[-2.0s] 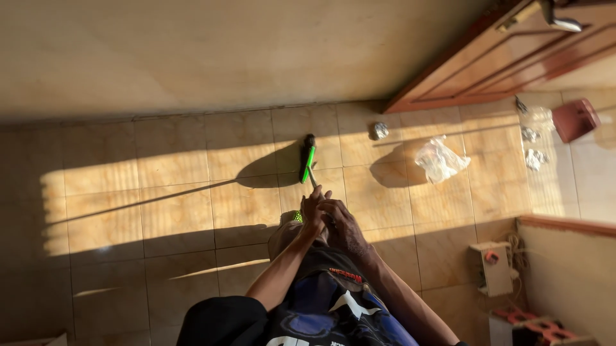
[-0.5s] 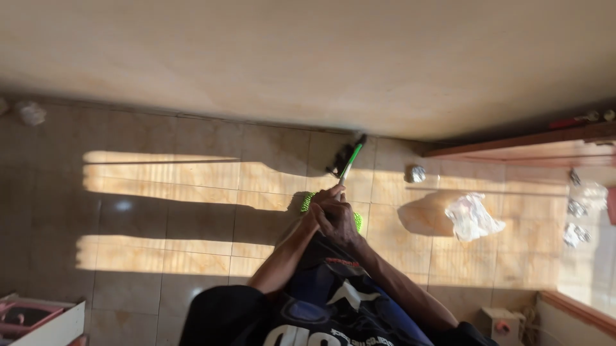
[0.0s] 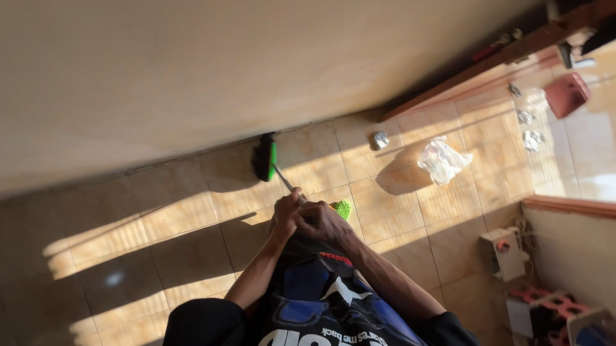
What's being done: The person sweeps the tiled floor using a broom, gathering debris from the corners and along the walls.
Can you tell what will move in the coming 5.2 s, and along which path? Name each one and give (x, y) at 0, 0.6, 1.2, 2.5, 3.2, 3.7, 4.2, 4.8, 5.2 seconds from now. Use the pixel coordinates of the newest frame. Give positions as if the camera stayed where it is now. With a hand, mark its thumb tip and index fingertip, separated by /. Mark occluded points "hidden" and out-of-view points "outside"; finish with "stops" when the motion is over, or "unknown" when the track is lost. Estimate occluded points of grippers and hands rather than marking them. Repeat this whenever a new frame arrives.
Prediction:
green broom with black bristles: (272, 161) (322, 147) (367, 131) (392, 128) (465, 146) (478, 157) (575, 125) (545, 109) (485, 131)
white plastic bag: (443, 161) (443, 161) (443, 161) (443, 161) (443, 161) (443, 161) (541, 141) (548, 130) (548, 130)
crumpled foil ball: (380, 140) (380, 140) (380, 140) (380, 140) (380, 140) (380, 140) (533, 97) (500, 93) (500, 93)
left hand: (306, 200)/(301, 188) (340, 198)/(340, 184) (379, 179)/(373, 175) (379, 176)/(379, 162) (439, 181)/(435, 172) (481, 199)/(471, 182) (518, 185)/(513, 169) (489, 172)/(489, 159) (472, 173)/(477, 157)
right hand: (293, 219)/(298, 222) (334, 211)/(336, 219) (388, 191)/(388, 203) (396, 180)/(396, 181) (440, 187)/(440, 195) (498, 202)/(499, 210) (524, 203)/(527, 212) (515, 189)/(505, 186) (505, 171)/(504, 182)

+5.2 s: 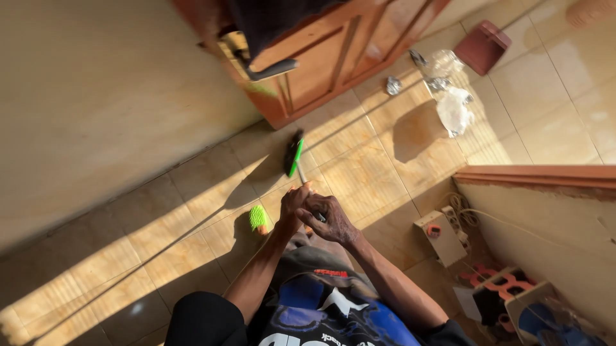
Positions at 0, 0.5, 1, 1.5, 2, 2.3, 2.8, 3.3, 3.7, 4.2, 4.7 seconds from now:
green broom with black bristles: (297, 161) (255, 120) (254, 83) (266, 93) (273, 108) (272, 112) (269, 115) (252, 122) (179, 113) (192, 120) (236, 111)
brown wooden door: (313, 53) (313, 53) outside (437, 47) (445, 80) (453, 88) (442, 76) stops
left hand: (312, 200)/(311, 183) (260, 125)/(255, 123) (258, 90)/(251, 88) (265, 102)/(258, 97) (271, 115)/(264, 105) (273, 118)/(266, 109) (270, 122)/(266, 114) (256, 132)/(256, 123) (216, 149)/(212, 137) (221, 161)/(219, 155) (253, 153)/(250, 148)
right hand: (298, 210)/(310, 218) (307, 86)/(298, 88) (329, 43)/(323, 47) (384, 120)/(377, 113) (386, 145)/(412, 154) (411, 154)/(442, 161) (415, 150)/(436, 153) (231, 113)/(233, 109) (194, 142)/(196, 156) (167, 157)/(174, 167) (195, 149)/(203, 157)

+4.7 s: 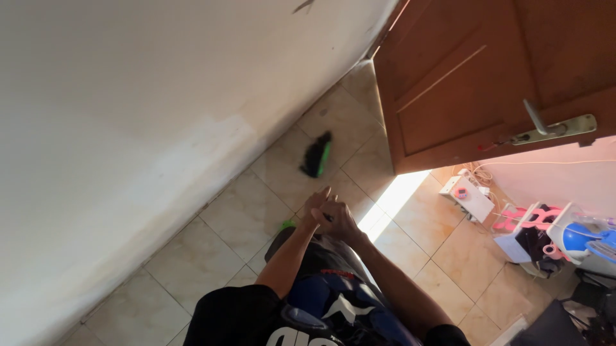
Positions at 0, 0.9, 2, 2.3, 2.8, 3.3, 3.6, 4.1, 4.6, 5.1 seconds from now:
green broom with black bristles: (323, 161) (359, 140) (382, 119) (401, 109) (411, 115) (436, 64) (437, 101) (431, 94) (400, 91) (412, 133)
left hand: (336, 196)/(328, 191) (362, 169)/(358, 158) (374, 156)/(377, 145) (388, 143)/(390, 134) (414, 153)/(412, 142) (446, 118)/(444, 106) (458, 128)/(455, 123) (457, 129)/(452, 121) (431, 126)/(428, 118) (436, 153)/(432, 153)
right hand: (314, 212)/(322, 217) (370, 162)/(368, 171) (372, 136)/(370, 145) (399, 115)/(396, 118) (427, 131)/(425, 145) (470, 108)/(467, 116) (483, 114)/(480, 124) (473, 119)/(480, 133) (445, 114)/(445, 129) (437, 130)/(445, 150)

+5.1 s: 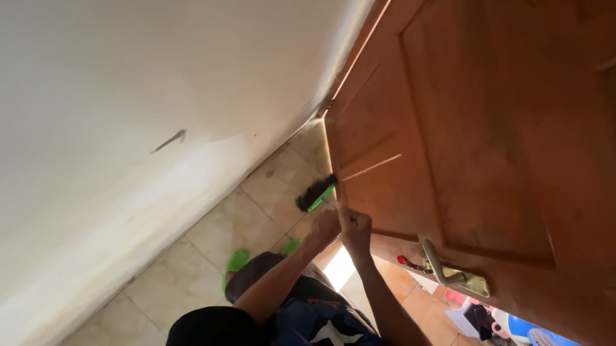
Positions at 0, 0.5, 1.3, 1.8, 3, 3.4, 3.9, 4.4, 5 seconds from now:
green broom with black bristles: (321, 198) (278, 167) (238, 185) (215, 220) (206, 237) (163, 255) (219, 244) (267, 239) (268, 229)
brown wooden door: (467, 149) (467, 149) (467, 149) (467, 149) (467, 149) (467, 149) (467, 149) (467, 149) (401, 136)
left hand: (344, 222)/(341, 221) (315, 213)/(316, 201) (263, 232)/(262, 217) (257, 258)/(254, 240) (245, 264)/(239, 252) (224, 275)/(218, 269) (246, 270)/(248, 259) (298, 265)/(294, 263) (303, 256)/(300, 257)
right hand: (341, 204)/(345, 228) (313, 214)/(313, 225) (248, 234)/(248, 242) (245, 255)/(243, 268) (233, 281)/(234, 292) (197, 307)/(193, 305) (226, 290)/(227, 300) (296, 269)/(299, 263) (358, 208)/(382, 193)

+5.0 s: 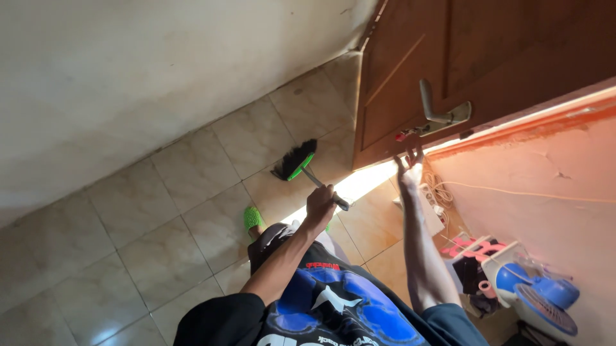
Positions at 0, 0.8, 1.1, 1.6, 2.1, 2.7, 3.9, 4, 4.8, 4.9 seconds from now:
green broom with black bristles: (302, 167) (290, 170) (290, 163) (308, 156) (306, 158) (298, 147) (261, 106) (256, 95) (230, 100) (229, 112)
brown wooden door: (457, 67) (445, 55) (446, 39) (419, 26) (406, 18) (406, 10) outside stops
left hand: (336, 196)/(333, 197) (317, 190)/(317, 192) (318, 178)/(316, 182) (328, 171)/(325, 173) (327, 176)/(325, 174) (312, 166)/(312, 164) (285, 158)/(289, 144) (277, 155)/(280, 141) (252, 153)/(251, 146) (250, 161)/(248, 157)
right hand: (397, 154)/(426, 139) (394, 140)/(415, 139) (382, 115)/(394, 121) (372, 87)/(386, 95) (373, 72)/(375, 75) (342, 89)/(348, 57) (292, 153)/(287, 170) (276, 152)/(271, 167) (246, 148)/(240, 165) (244, 154)/(238, 171)

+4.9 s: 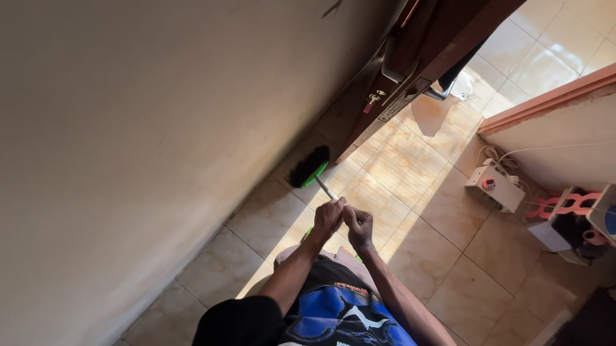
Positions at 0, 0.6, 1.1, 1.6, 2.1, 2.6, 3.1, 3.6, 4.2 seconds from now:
green broom with black bristles: (315, 175) (320, 180) (314, 170) (299, 163) (300, 166) (310, 174) (323, 182) stops
left hand: (346, 207)/(342, 204) (340, 212)/(338, 200) (340, 206)/(333, 203) (331, 205)/(328, 199) (335, 204)/(330, 196) (329, 207)/(326, 191) (334, 213)/(331, 197) (336, 211)/(333, 199) (339, 214)/(333, 199)
right hand: (347, 206)/(349, 222) (338, 210)/(339, 224) (335, 212)/(337, 220) (336, 209)/(334, 225) (342, 207)/(338, 225) (336, 204)/(333, 223) (332, 206)/(333, 226) (330, 207)/(331, 226) (326, 211)/(327, 228)

